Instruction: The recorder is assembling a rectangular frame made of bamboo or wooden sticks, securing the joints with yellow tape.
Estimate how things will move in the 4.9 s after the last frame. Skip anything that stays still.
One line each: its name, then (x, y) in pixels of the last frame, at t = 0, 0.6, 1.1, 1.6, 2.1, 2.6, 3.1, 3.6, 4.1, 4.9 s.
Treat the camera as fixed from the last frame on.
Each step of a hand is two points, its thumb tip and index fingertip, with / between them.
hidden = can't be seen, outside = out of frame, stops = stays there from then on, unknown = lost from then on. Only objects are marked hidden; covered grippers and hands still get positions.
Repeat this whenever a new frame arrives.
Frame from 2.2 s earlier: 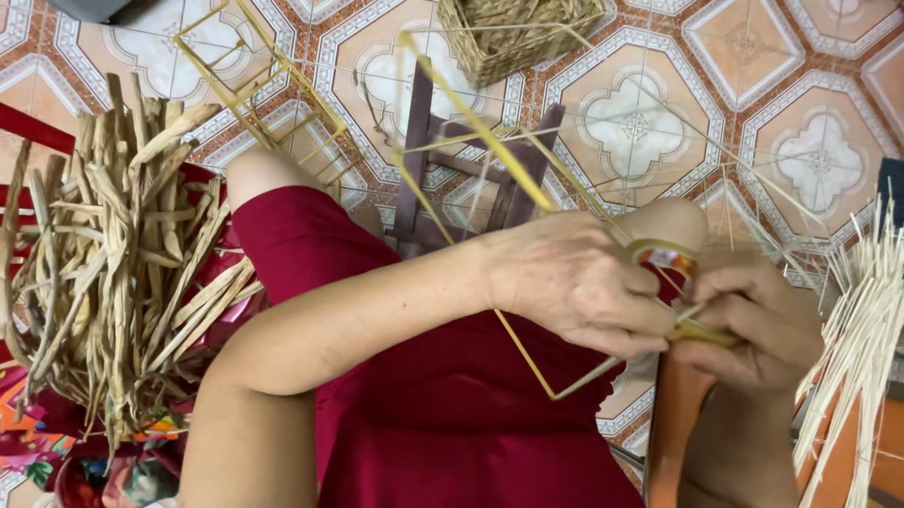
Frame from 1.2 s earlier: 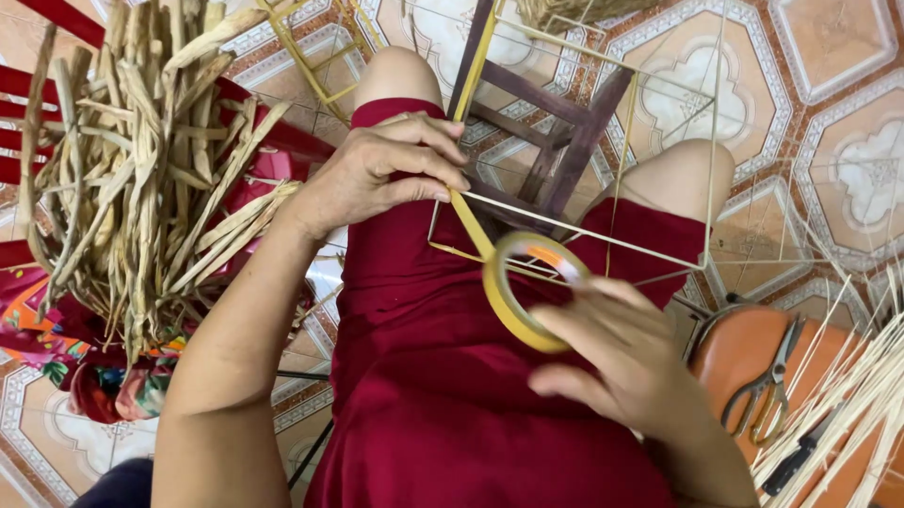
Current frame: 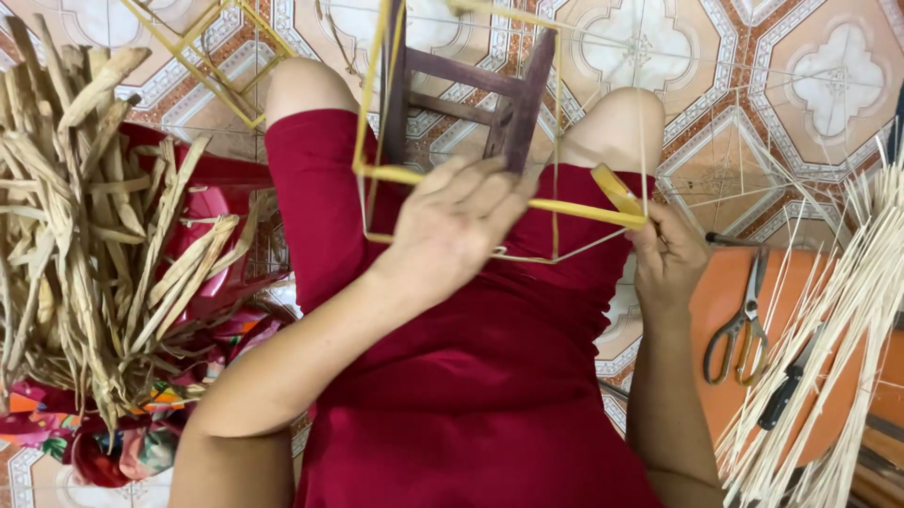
large rectangular frame with yellow-taped edges: (501, 120) (444, 118) (417, 216) (402, 140) (419, 130) (476, 127) (469, 122) (451, 139) (427, 145) (439, 178)
roll of yellow tape: (619, 195) (595, 203) (485, 191) (357, 155) (574, 243) (749, 180) (695, 153) (643, 172) (654, 180) (684, 204)
left hand: (497, 204)/(526, 179) (570, 281)/(523, 268) (395, 235)/(392, 202) (261, 145)/(275, 129) (273, 150)/(278, 128) (267, 131)/(266, 120) (261, 134)/(277, 131) (498, 174)/(463, 163) (634, 206)/(637, 195) (645, 227)/(616, 208)
right hand: (630, 216)/(631, 204) (593, 254)/(622, 219) (478, 275)/(524, 213) (348, 201)/(385, 168) (591, 294)/(593, 231) (736, 192)/(748, 176) (696, 172)/(685, 154) (678, 195)/(661, 161) (649, 196)/(639, 186) (663, 188)/(666, 176)

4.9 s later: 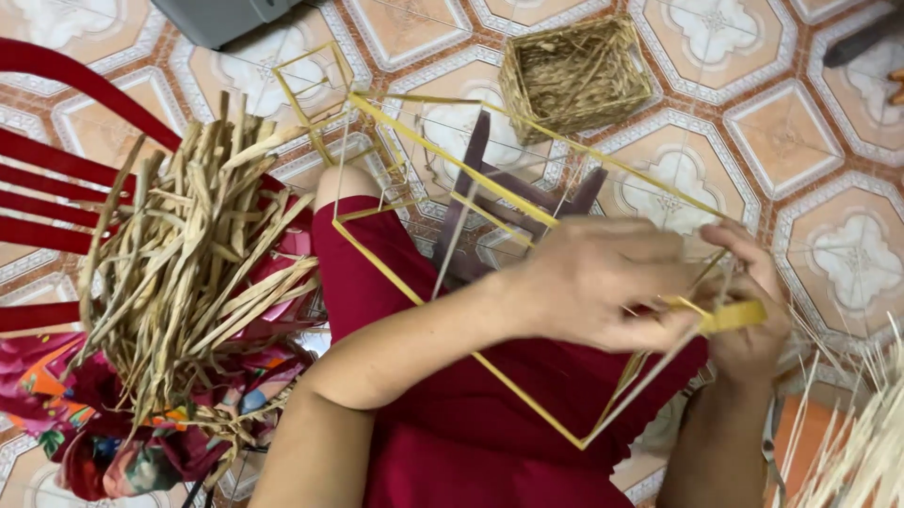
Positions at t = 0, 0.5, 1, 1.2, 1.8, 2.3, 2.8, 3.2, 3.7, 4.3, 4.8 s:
large rectangular frame with yellow-taped edges: (523, 247) (570, 255) (549, 247) (544, 249) (532, 249) (543, 243) (544, 239) (521, 240) (533, 245) (515, 250) (516, 252)
roll of yellow tape: (720, 308) (570, 294) (552, 363) (741, 413) (724, 307) (679, 299) (673, 310) (705, 332) (723, 349) (736, 330) (752, 325)
metal scissors: (779, 452) (779, 452) (779, 452) (779, 452) (779, 452) (779, 452) (779, 452) (779, 452) (779, 452) (759, 442) (755, 463)
left hand: (689, 311)/(666, 294) (509, 264)/(513, 239) (458, 287)/(468, 267) (438, 287)/(441, 276) (419, 271)/(423, 277) (536, 307)/(520, 302) (642, 321)/(663, 297) (707, 302)/(708, 295) (692, 339)/(709, 324) (688, 337)/(711, 324) (701, 337)/(717, 326)
right hand: (704, 289)/(706, 284) (582, 296)/(623, 300) (597, 482)/(580, 391) (760, 478)/(731, 435) (710, 319)/(720, 311) (700, 362)/(694, 315) (698, 339)/(696, 294) (670, 333)/(697, 313) (715, 361)/(760, 344) (743, 483)/(778, 473) (722, 482)/(761, 447)

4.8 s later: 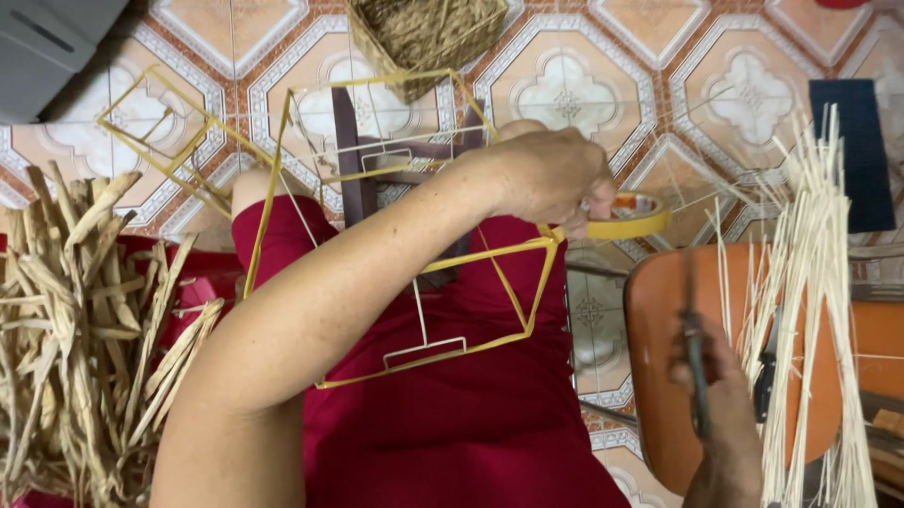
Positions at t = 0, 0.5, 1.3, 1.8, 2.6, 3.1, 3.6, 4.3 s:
large rectangular frame with yellow-taped edges: (403, 226) (405, 222) (409, 221) (417, 227) (378, 184) (366, 189) (314, 211) (358, 195)
roll of yellow tape: (624, 214) (638, 209) (687, 152) (284, 90) (382, 55) (429, 38) (355, 294) (407, 289)
metal scissors: (692, 332) (590, 321) (594, 288) (560, 189) (533, 266) (506, 282) (612, 282) (475, 316)
left hand: (584, 244)/(598, 227) (593, 236)/(608, 217) (659, 166)/(642, 164) (319, 200)/(290, 146) (204, 48)/(217, 54) (428, 76)/(422, 58) (318, 360)/(319, 343) (313, 284)/(298, 273)
right hand: (668, 361)/(694, 315) (585, 365)/(594, 308) (586, 307)/(591, 272) (546, 218)/(575, 182) (519, 287)/(522, 253) (493, 307)/(496, 275) (580, 290)/(592, 255) (452, 327)/(461, 287)

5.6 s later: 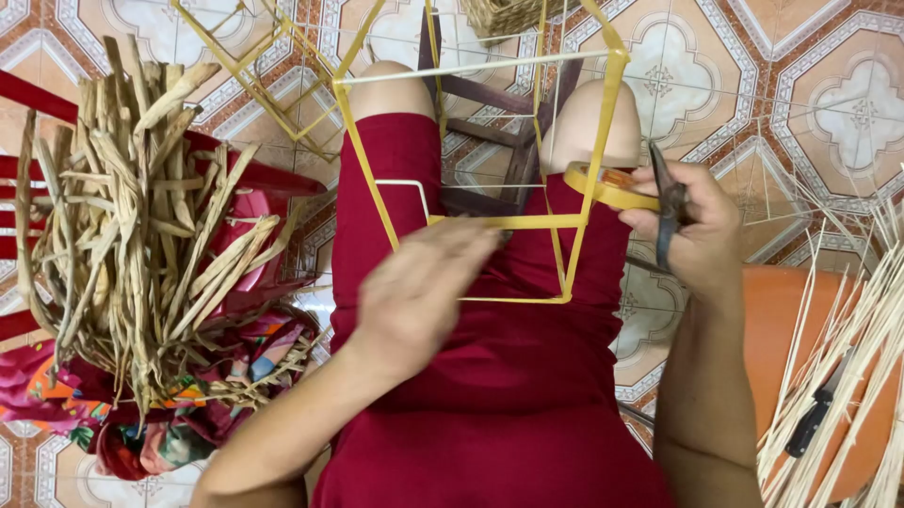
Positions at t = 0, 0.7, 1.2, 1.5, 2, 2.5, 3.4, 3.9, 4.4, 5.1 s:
large rectangular frame with yellow-taped edges: (487, 141) (477, 134) (466, 142) (465, 140) (466, 131) (461, 124) (462, 157) (467, 157) (476, 156) (525, 74)
roll of yellow tape: (613, 186) (617, 216) (656, 239) (655, 218) (666, 219) (678, 214) (784, 160) (327, 104) (287, 118) (386, 120)
metal scissors: (667, 200) (676, 230) (674, 238) (751, 308) (596, 309) (601, 286) (617, 277) (599, 247) (626, 203) (589, 221)
left hand: (466, 254)/(483, 225) (564, 242)/(557, 210) (609, 242)/(615, 212) (611, 204)/(618, 191) (621, 200)/(635, 193) (621, 198)/(629, 197) (688, 217)/(711, 194) (359, 226)/(335, 201) (306, 145)/(305, 135) (417, 158)/(405, 137)
right hand: (622, 213)/(644, 174) (625, 236)/(653, 194) (625, 244)/(659, 210) (680, 293)/(744, 266) (568, 331)/(563, 300) (578, 299)/(559, 288) (581, 280)/(590, 260) (555, 238)/(571, 224) (577, 199)/(588, 157) (569, 207)/(587, 188)

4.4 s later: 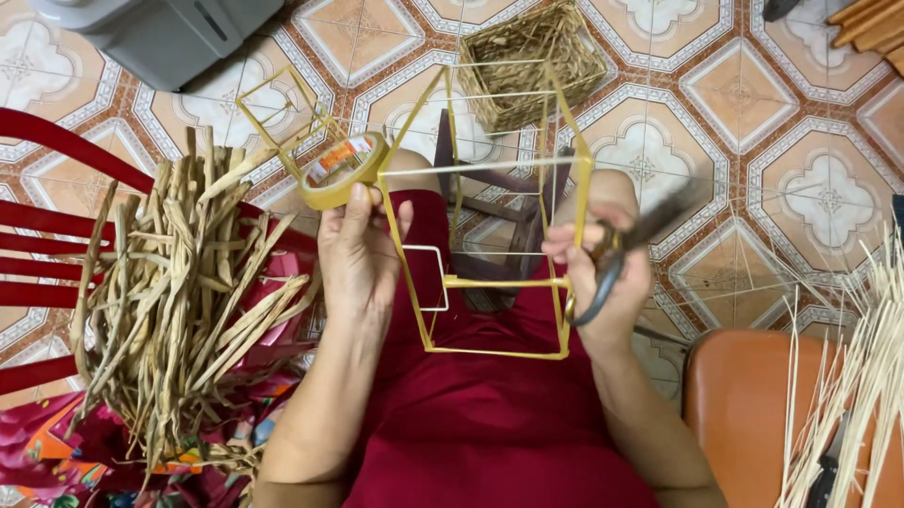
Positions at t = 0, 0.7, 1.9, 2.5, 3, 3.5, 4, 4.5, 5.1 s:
large rectangular frame with yellow-taped edges: (494, 205) (532, 146) (517, 139) stops
roll of yellow tape: (343, 169) (416, 177) (545, 253) (566, 242) (573, 247) stops
metal scissors: (621, 247) (590, 270) (656, 238) (637, 196) (624, 195) (643, 200) (678, 225) (650, 209) (646, 218)
left hand: (356, 190)/(355, 183) (441, 209)/(431, 192) (439, 226)/(444, 226) (503, 277)/(513, 242) (525, 285)/(534, 261) (509, 275)/(519, 262) (500, 266)/(492, 268) (518, 276)/(514, 247) (515, 273)/(509, 251)
right hand: (579, 244)/(587, 208) (571, 258)/(587, 241) (600, 271)/(592, 235) (632, 231)/(610, 203) (629, 228)/(604, 207) (635, 235)/(612, 208) (636, 255)/(624, 226) (631, 240)/(615, 212) (624, 242)/(602, 220)

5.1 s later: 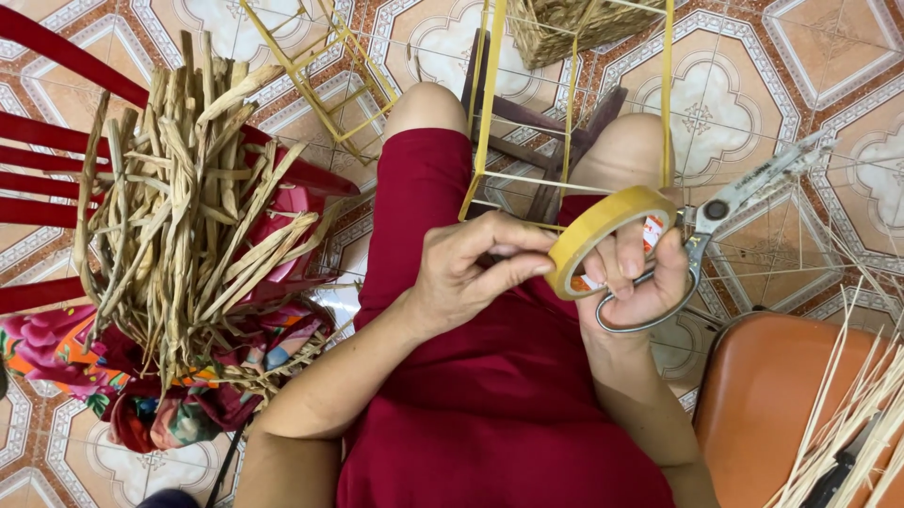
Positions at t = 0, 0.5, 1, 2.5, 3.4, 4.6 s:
metal scissors: (713, 212) (711, 210) (699, 209) (720, 209) (705, 196) (705, 193)
left hand: (545, 266)/(542, 239) (544, 259)/(538, 244) (550, 267)/(541, 252) (552, 251)/(545, 241) (558, 254)/(555, 242) (573, 261)/(578, 240)
right hand: (680, 237)/(657, 207) (677, 235)/(656, 212) (667, 226)/(638, 221) (680, 224)/(649, 227) (674, 216)/(640, 220) (687, 215)/(654, 224)

